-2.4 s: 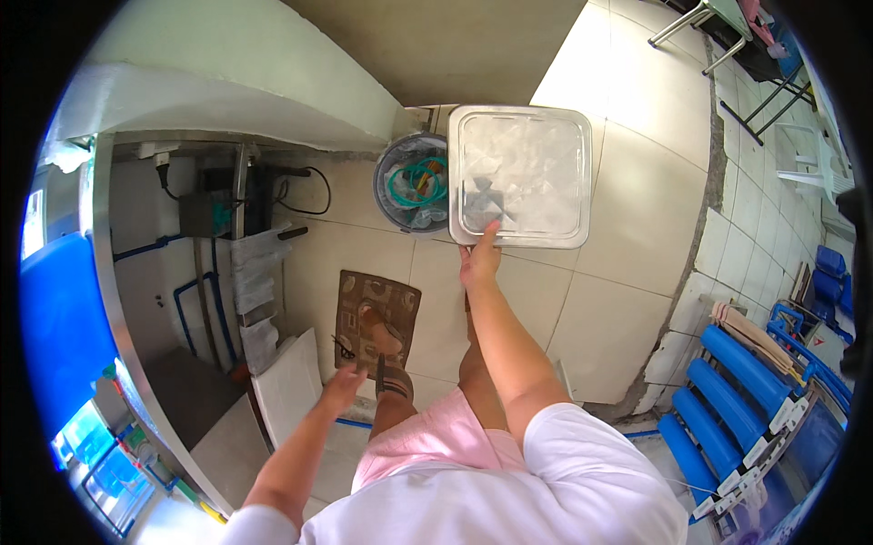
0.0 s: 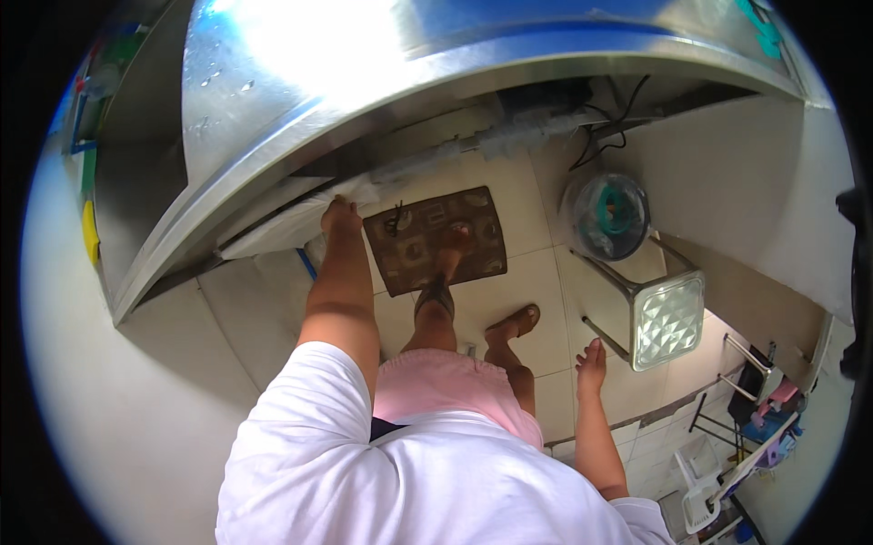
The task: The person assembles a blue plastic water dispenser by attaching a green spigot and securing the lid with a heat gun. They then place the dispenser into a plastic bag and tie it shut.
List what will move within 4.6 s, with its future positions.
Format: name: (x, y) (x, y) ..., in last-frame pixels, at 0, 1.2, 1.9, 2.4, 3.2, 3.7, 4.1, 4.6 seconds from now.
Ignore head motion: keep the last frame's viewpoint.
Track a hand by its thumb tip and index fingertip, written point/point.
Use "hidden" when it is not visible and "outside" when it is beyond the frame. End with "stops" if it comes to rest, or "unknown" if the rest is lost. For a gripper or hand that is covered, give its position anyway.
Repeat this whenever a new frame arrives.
clear plastic bag: hidden hidden hidden (399, 240) (269, 431) (287, 407) (325, 298) (691, 318)
left hand: (336, 197)/(340, 195) (330, 210)/(333, 202) (349, 217)/(355, 210) (330, 204)/(336, 198) (320, 507)/(310, 507) (327, 408)/(324, 411) (367, 239)/(370, 260) (681, 161)/(695, 176)
right hand: (595, 340)/(594, 339) (400, 166)/(401, 170) (390, 178)/(392, 180) (392, 176)/(395, 178) (404, 155)/(413, 151) (363, 195)/(371, 186) (387, 335)/(375, 300) (772, 337)/(777, 324)

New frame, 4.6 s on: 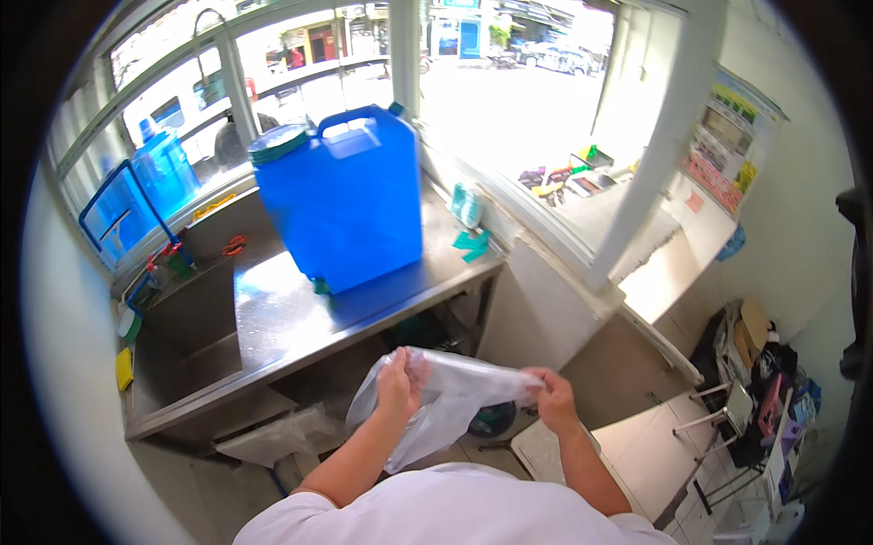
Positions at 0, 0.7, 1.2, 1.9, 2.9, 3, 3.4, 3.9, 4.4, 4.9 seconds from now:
clear plastic bag: (436, 399) (532, 388) (506, 395) (464, 388) (458, 423) (468, 413) (483, 373) (483, 395) (475, 384) (528, 414)
left hand: (396, 349)/(402, 350) (533, 333)/(526, 317) (512, 344)/(501, 340) (503, 402)/(509, 359) (494, 402)/(506, 379) (496, 387)/(499, 362) (502, 390)/(503, 393) (485, 380)/(490, 386) (504, 396)/(503, 401) (466, 371)/(461, 384)
right hand: (525, 386)/(521, 378) (545, 345)/(541, 346) (523, 375)/(528, 358) (513, 410)/(523, 408) (512, 408)/(523, 391) (518, 401)/(526, 399) (510, 405)/(508, 412) (541, 392)/(537, 397) (511, 405)/(515, 404) (630, 390)/(624, 398)

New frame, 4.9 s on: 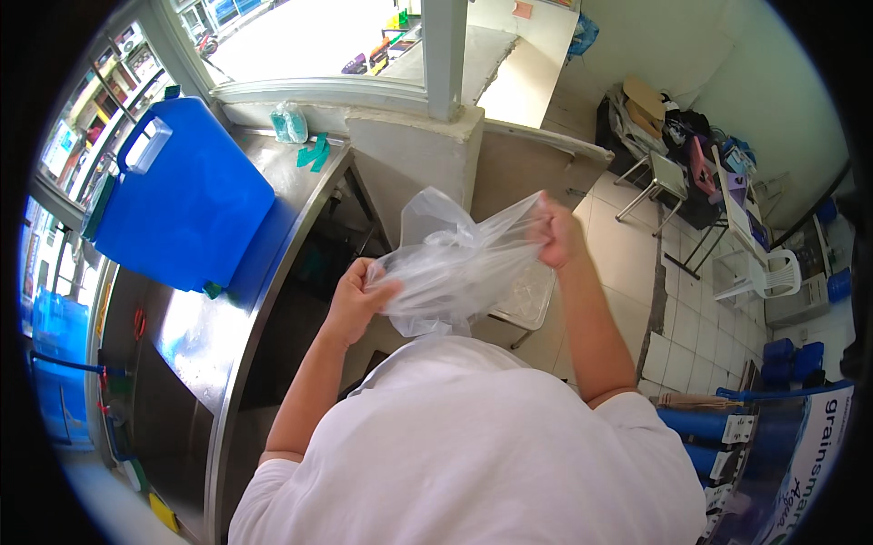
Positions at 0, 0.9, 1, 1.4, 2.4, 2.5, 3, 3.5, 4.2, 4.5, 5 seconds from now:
clear plastic bag: (450, 266) (458, 274) (472, 274) (465, 209) (504, 307) (495, 311) (498, 287) (517, 186) (524, 284) (512, 270) (499, 259)
left hand: (367, 265)/(370, 279) (331, 263)/(349, 279) (353, 287)/(348, 288) (421, 210)/(376, 188) (405, 319)/(402, 313) (407, 255)/(414, 258) (400, 304)/(393, 303) (400, 251)/(390, 248) (388, 306)/(393, 295) (374, 255)/(383, 257) (350, 250)/(350, 247)
right hand: (537, 190)/(537, 200) (573, 258)/(576, 248) (577, 241)/(579, 231) (541, 257)/(553, 234) (562, 362)/(565, 353) (585, 308)/(584, 313) (578, 331)/(579, 323) (600, 292)/(605, 278) (622, 269)/(627, 261) (613, 290)/(617, 267) (601, 292)/(605, 263)

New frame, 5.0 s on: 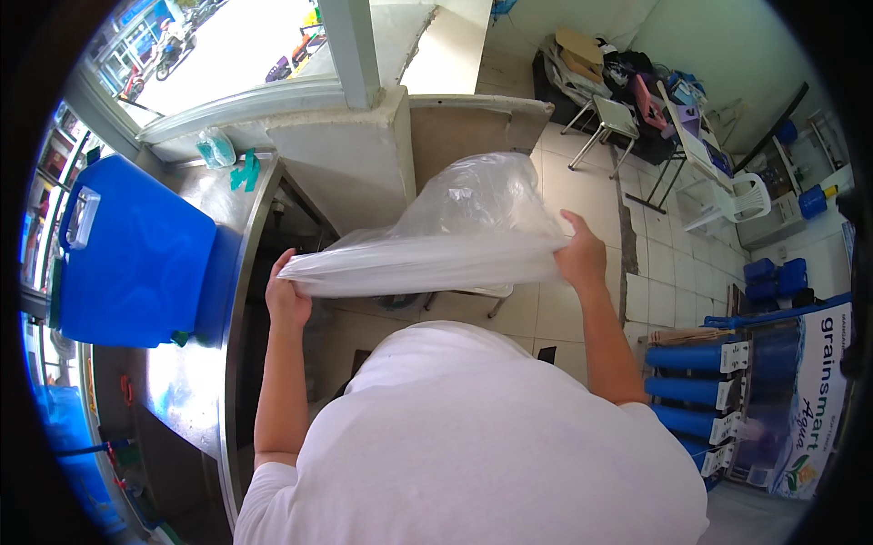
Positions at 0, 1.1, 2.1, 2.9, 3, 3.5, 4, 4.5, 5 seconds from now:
clear plastic bag: (450, 238) (377, 230) (439, 282) (480, 254) (479, 250) (472, 259) (471, 267) (477, 252) (475, 258)
left hand: (298, 264)/(299, 260) (239, 258)/(239, 250) (302, 297)/(302, 274) (416, 259)/(427, 232) (416, 253)/(422, 235) (415, 261)/(419, 265) (420, 270)/(423, 273) (447, 290)/(445, 269) (450, 229)/(443, 218)
right hand: (564, 250)/(563, 220) (520, 269)/(523, 232) (571, 253)/(583, 231) (546, 273)/(542, 255) (538, 267)/(533, 249) (517, 277)/(517, 254) (516, 291)/(518, 278) (495, 291)/(499, 273) (515, 225)/(515, 234)

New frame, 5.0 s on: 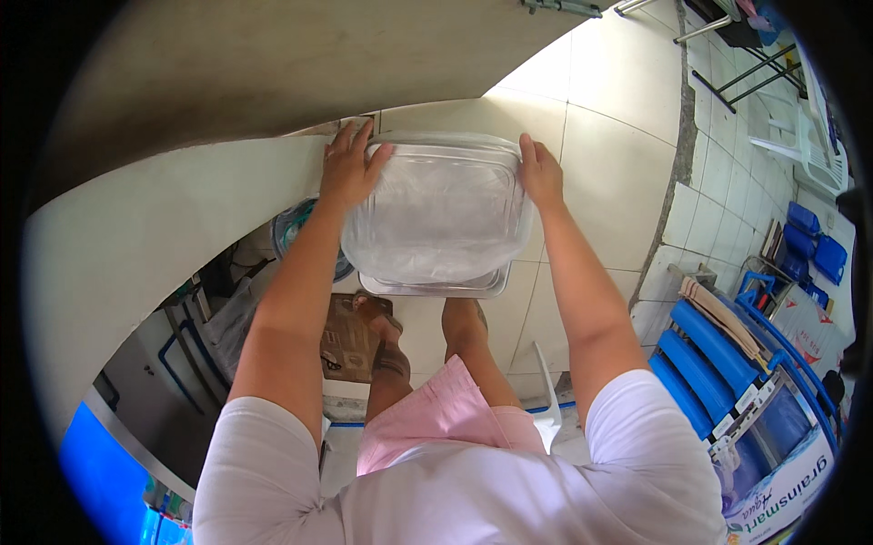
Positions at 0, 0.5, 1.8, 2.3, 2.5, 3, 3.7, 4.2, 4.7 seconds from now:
clear plastic bag: (438, 211) (432, 215) hidden hidden hidden (363, 246) stops
blue water dispenser jug: (101, 474) (101, 474) hidden hidden hidden hidden (415, 438) (562, 311) (446, 264)
left hand: (386, 157)/(371, 130) (391, 319)/(388, 286) (113, 517)/(122, 517) (106, 475)/(96, 442) (127, 455)/(124, 416) (167, 537)/(133, 500) (250, 368)/(301, 289) (374, 262)/(451, 223) (334, 252)/(389, 222)
right hand: (522, 141)/(521, 149) (473, 279)/(472, 253) unknown

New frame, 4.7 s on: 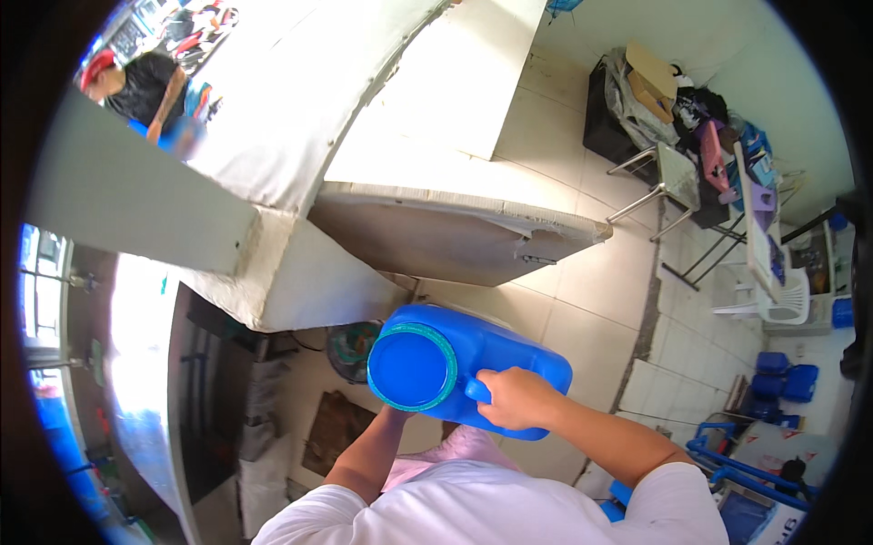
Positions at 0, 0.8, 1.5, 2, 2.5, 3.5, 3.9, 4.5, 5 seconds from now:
clear plastic bag: (418, 354) (418, 354) (418, 354) (464, 318) (463, 322) (486, 323) (461, 366) (540, 462) (523, 378)
blue water dispenser jug: (464, 371) (493, 356) (469, 370) (468, 367) (468, 367) (468, 367) (468, 367) (468, 367) (462, 358)
left hand: (391, 356)/(425, 352) (424, 366)/(379, 317) (356, 328)/(362, 326) (399, 354)/(401, 356) (399, 353)/(399, 355) (387, 341)/(387, 342) (347, 335)/(349, 335) (200, 323)/(169, 270) (440, 425)/(470, 394)
right hand: (479, 406)/(487, 391) (463, 405)/(477, 390) (561, 325)/(563, 321) (474, 382)/(481, 382) (474, 384)/(479, 385) (519, 393)/(521, 389) (563, 393)/(561, 378) (683, 474)/(701, 444) (487, 395)/(496, 353)

